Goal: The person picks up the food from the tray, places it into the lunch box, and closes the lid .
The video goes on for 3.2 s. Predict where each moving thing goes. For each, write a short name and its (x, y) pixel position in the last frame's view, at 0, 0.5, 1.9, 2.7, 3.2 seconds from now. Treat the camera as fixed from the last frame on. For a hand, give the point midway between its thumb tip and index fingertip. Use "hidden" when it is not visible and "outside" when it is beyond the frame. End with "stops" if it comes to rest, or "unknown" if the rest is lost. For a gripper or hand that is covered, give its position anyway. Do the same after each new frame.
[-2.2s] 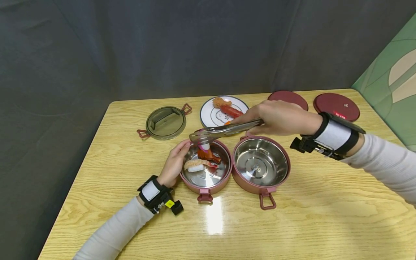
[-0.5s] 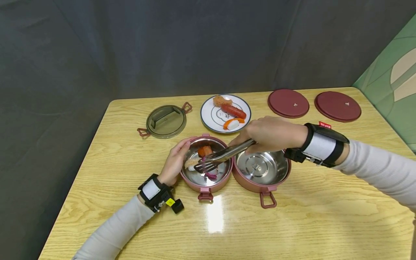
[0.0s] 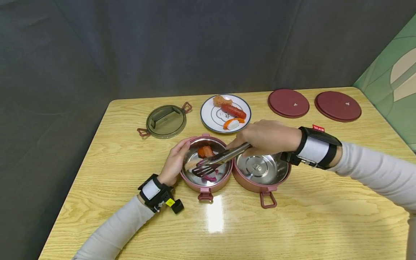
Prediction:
metal tongs: (224, 157) (220, 160) (223, 167) (238, 121) (250, 100)
right hand: (240, 157) (236, 159) (241, 160) (253, 124) (264, 102)

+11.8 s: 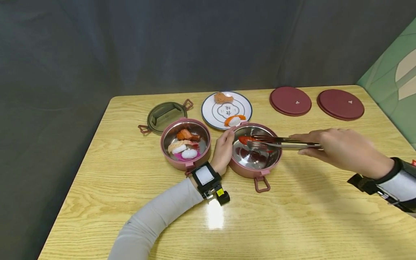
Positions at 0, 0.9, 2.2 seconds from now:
metal tongs: (283, 143) (278, 145) (276, 109)
right hand: (301, 148) (294, 149) (291, 112)

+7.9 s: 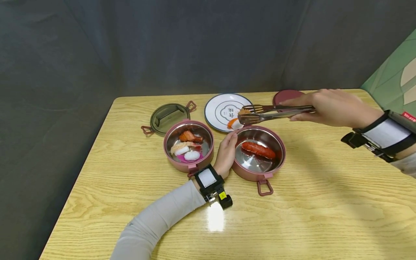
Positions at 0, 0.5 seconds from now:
metal tongs: (277, 113) (277, 124)
fried chicken piece: (245, 116) (245, 126)
right hand: (293, 116) (294, 127)

